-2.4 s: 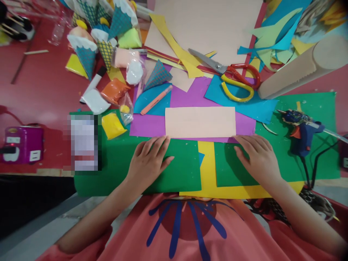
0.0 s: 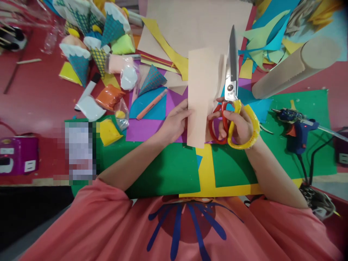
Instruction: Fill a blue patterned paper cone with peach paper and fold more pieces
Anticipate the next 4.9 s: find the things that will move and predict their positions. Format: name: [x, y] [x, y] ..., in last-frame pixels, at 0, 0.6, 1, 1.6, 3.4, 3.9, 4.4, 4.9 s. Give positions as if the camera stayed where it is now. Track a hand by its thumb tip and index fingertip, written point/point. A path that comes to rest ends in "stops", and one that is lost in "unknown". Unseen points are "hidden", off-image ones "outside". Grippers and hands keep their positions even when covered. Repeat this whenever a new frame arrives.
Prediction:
peach paper sheet: [206, 94] [197, 79] [203, 99] [217, 88] [189, 64] [193, 67] stops
scissors with red and yellow handles: [232, 98] [235, 99] [230, 104] [223, 107] hidden [231, 147] stops
left hand: [194, 109]/[199, 97] [189, 105]/[192, 91] unknown
right hand: [222, 111]/[218, 100] [229, 104]/[223, 102] [227, 112]/[216, 105] [223, 116]/[210, 109] unknown

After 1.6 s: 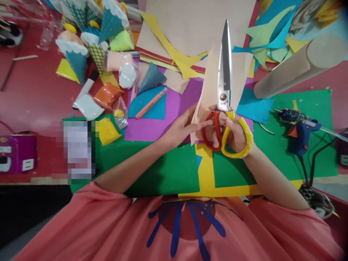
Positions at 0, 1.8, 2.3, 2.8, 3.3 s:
peach paper sheet: [217, 87] [189, 62] [193, 65] stops
scissors with red and yellow handles: [224, 107] hidden [231, 148] stops
left hand: [203, 124]/[206, 105] [186, 109]/[181, 97] [184, 110]/[184, 98] [185, 110]/[183, 98] [188, 106]/[183, 97]

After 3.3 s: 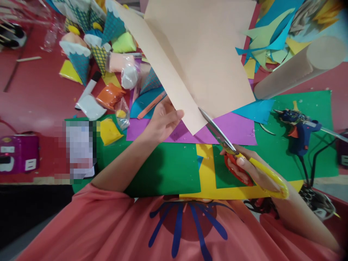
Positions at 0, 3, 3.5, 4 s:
peach paper sheet: [196, 65] [210, 83] [212, 88] [212, 91]
left hand: [189, 106]/[184, 98] [190, 115]/[186, 107] [190, 121]/[184, 117] [193, 124]/[187, 123]

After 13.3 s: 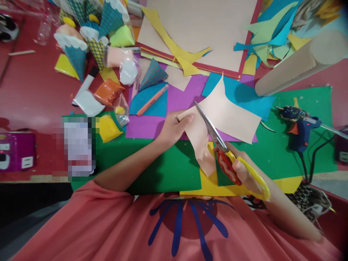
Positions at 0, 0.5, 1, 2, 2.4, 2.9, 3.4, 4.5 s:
peach paper sheet: [227, 115] [227, 111] [227, 111] [218, 114] [225, 117] [226, 118] [219, 129] [226, 122]
narrow peach paper strip: [199, 141] [198, 141] [191, 133] [181, 123] [180, 123] [172, 117] stops
scissors with red and yellow handles: hidden hidden [244, 94] [221, 45] stops
left hand: [193, 116]/[182, 124] [193, 114]/[184, 124] [182, 100]/[182, 91] [194, 118]/[196, 102] [193, 119]/[198, 97] [193, 127]/[196, 129] [188, 128]/[193, 130] [208, 136]/[210, 127]

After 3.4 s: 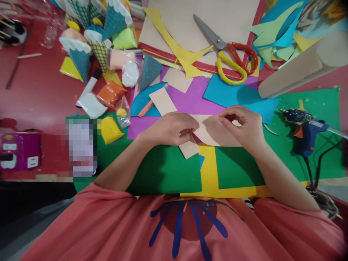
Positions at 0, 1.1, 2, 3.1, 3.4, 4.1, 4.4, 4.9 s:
peach paper sheet: [220, 131] [227, 124] stops
left hand: [189, 130]/[194, 132] [209, 138]/[212, 129] [212, 148]/[216, 129] stops
right hand: [221, 117]/[218, 118] [213, 122]/[214, 127] [218, 118]/[222, 123] [219, 117]/[223, 122] [221, 116]/[224, 115] [222, 116]/[221, 116] [218, 119]/[212, 119] [218, 119]/[214, 120]

